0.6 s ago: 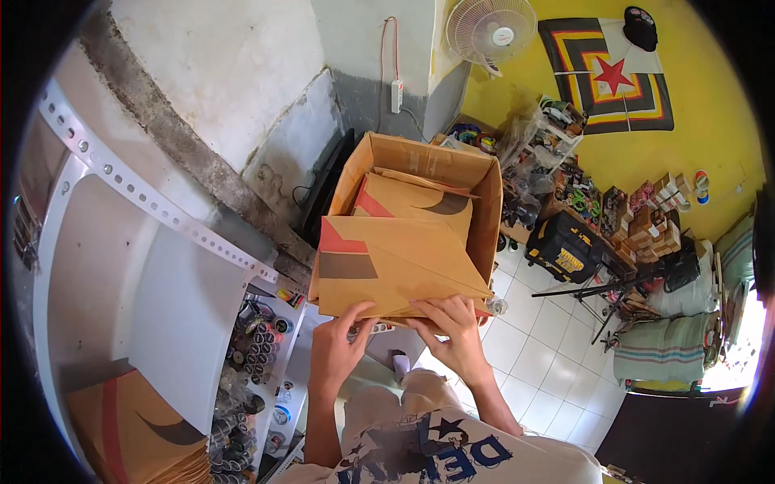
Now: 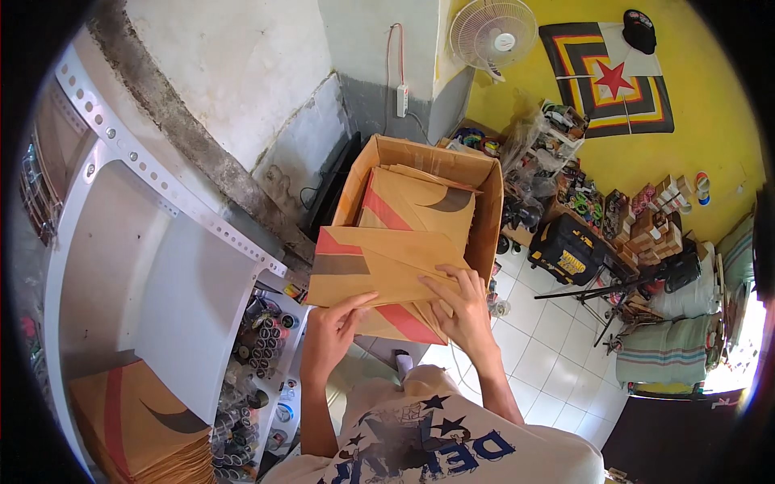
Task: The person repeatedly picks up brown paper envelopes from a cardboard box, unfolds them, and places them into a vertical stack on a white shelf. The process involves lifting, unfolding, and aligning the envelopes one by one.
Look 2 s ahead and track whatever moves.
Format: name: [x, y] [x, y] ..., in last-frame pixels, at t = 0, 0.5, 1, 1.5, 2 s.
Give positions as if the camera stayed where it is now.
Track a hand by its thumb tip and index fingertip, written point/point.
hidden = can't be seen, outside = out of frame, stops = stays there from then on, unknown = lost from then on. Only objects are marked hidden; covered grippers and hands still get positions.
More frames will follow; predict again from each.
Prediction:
brown paper kite with red and black blocks: [385, 264] [390, 211] [402, 167] [377, 185] [390, 209]
left hand: [363, 308]/[373, 291] [377, 312]/[341, 254] [380, 313]/[364, 284] [340, 303]/[298, 270] [331, 307]/[327, 282]
right hand: [440, 301]/[425, 279] [452, 277]/[449, 265] [431, 278]/[436, 261] [461, 262]/[457, 249] [450, 276]/[449, 241]

